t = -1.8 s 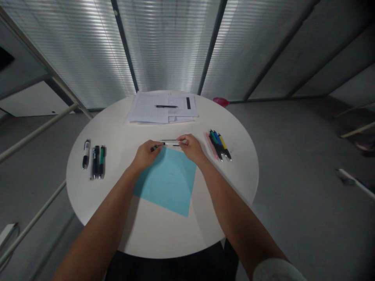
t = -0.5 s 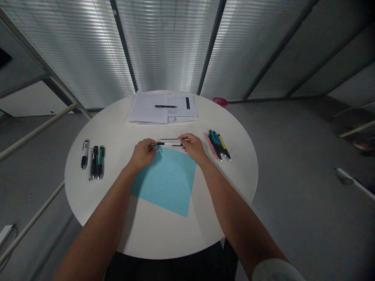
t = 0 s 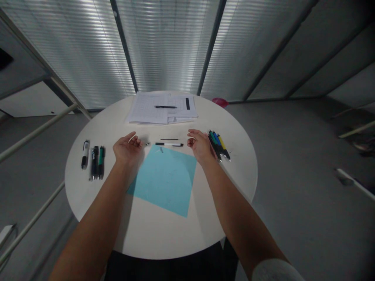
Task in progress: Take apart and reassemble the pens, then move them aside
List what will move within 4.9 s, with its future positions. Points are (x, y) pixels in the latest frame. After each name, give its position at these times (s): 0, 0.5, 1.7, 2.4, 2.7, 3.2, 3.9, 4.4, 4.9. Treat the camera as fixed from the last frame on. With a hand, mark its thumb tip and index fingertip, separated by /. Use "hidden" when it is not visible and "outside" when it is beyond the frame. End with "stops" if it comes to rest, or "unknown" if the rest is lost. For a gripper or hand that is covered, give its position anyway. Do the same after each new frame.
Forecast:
white pen barrel with black grip: (169, 144) (169, 144) (169, 142) (170, 138) (171, 139) (172, 135) (167, 141) stops
small pen spring: (161, 150) (161, 150) (161, 150) (161, 150) (165, 148) (172, 145) stops
left hand: (131, 137)/(134, 134) (130, 138)/(132, 134) (154, 146)/(155, 143) (159, 152)/(159, 149) (160, 150)/(160, 149) (152, 138)/(151, 140) (147, 134)/(146, 137) (152, 136)/(149, 138) (152, 137)/(148, 140)
right hand: (190, 135)/(189, 131) (191, 134)/(191, 132) (177, 145)/(173, 143) (178, 143)/(174, 139) (178, 143)/(175, 139) (180, 140)/(176, 135) (176, 143)/(173, 140) (176, 142)/(173, 140) (174, 145)/(172, 141)

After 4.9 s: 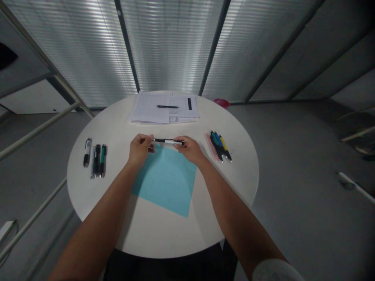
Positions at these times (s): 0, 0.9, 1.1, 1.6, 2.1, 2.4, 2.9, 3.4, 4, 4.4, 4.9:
white pen barrel with black grip: (169, 141) (172, 139) (181, 131) (188, 130) (177, 137) (176, 140) (177, 144) (181, 137) (175, 142) (174, 143) (173, 144)
thin ink refill: (170, 139) (170, 139) (170, 139) (170, 139) (170, 139) (170, 139) (172, 141) (170, 135) (150, 136) (146, 135) (150, 136)
left hand: (153, 136)/(149, 139) (160, 144)/(158, 132) (155, 142)/(155, 133) (154, 143)/(155, 138) (154, 144)/(157, 141) (154, 144)/(157, 142) (154, 144)/(158, 142) (156, 143)/(159, 141) (153, 135)/(158, 137) (146, 131)/(151, 134) (152, 133)/(156, 136)
right hand: (175, 145)/(173, 141) (174, 145)/(175, 142) (181, 137)/(183, 136) (187, 136)/(187, 133) (178, 141)/(177, 140) (176, 144)/(175, 142) (181, 145)/(178, 144) (181, 139)/(179, 138) (173, 144)/(171, 143) (172, 145)/(170, 143) (171, 146)/(170, 145)

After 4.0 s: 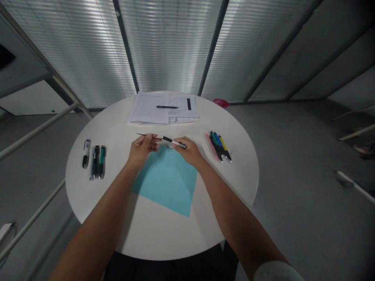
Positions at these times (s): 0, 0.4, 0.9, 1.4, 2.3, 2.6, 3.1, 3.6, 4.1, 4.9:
white pen barrel with black grip: (174, 142) (173, 144) (172, 145) (183, 135) (177, 138) (177, 140) (172, 146) stops
left hand: (152, 135)/(157, 138) (145, 131)/(150, 135) (151, 134)/(155, 137) (154, 141)/(157, 138) (163, 153)/(168, 146) (166, 155)/(171, 146) (166, 156)/(171, 149) (166, 155)/(171, 148) (168, 152)/(169, 149) (166, 145)/(165, 146)
right hand: (172, 145)/(171, 143) (171, 145)/(170, 144) (171, 147)/(169, 146) (182, 135)/(176, 136) (176, 141)/(176, 146) (175, 142)/(175, 148) (170, 148)/(169, 148) (174, 148)/(171, 146) (168, 148)/(171, 146) (169, 147)/(170, 146)

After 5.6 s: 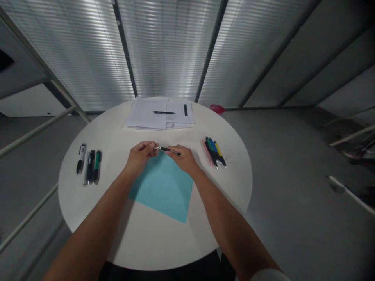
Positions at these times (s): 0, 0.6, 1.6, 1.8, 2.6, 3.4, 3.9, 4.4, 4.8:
left hand: (154, 145)/(155, 144) (153, 144)/(154, 144) (155, 145)/(156, 144) (155, 145)/(157, 144) (158, 147)/(159, 146) (160, 150)/(159, 148) (150, 149)/(151, 143) (144, 150)/(147, 143) (145, 147)/(146, 145)

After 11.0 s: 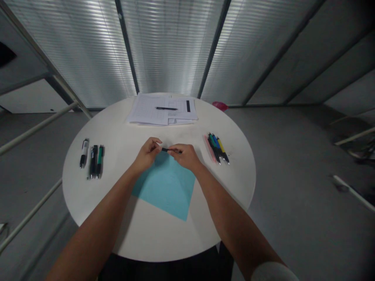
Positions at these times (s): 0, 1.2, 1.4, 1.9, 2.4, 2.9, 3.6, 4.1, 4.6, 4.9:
white pen barrel with black grip: (171, 151) (170, 147) (167, 141) (173, 137) (182, 139) (187, 141) (189, 143) (188, 147) (188, 145) (191, 144)
small silver pen tip cone: (161, 148) (156, 144) (151, 139) (155, 140) (166, 145) (171, 149) (174, 145) (176, 153) stops
light blue paper sheet: (165, 183) (165, 183) (165, 183) (165, 183) (165, 183) (169, 174) (169, 170) stops
left hand: (163, 148)/(161, 144) (159, 142)/(158, 140) (155, 139)/(153, 139) (160, 143)/(156, 141) (160, 153)/(161, 148) (158, 152)/(158, 149) stops
right hand: (168, 152)/(165, 150) (173, 146)/(170, 145) (180, 139)/(177, 137) (193, 133)/(187, 132) (201, 130)/(188, 137) (205, 127)/(191, 141) (177, 140)/(179, 143) (179, 148)/(176, 151) (180, 146)/(178, 153) (182, 145)/(180, 151)

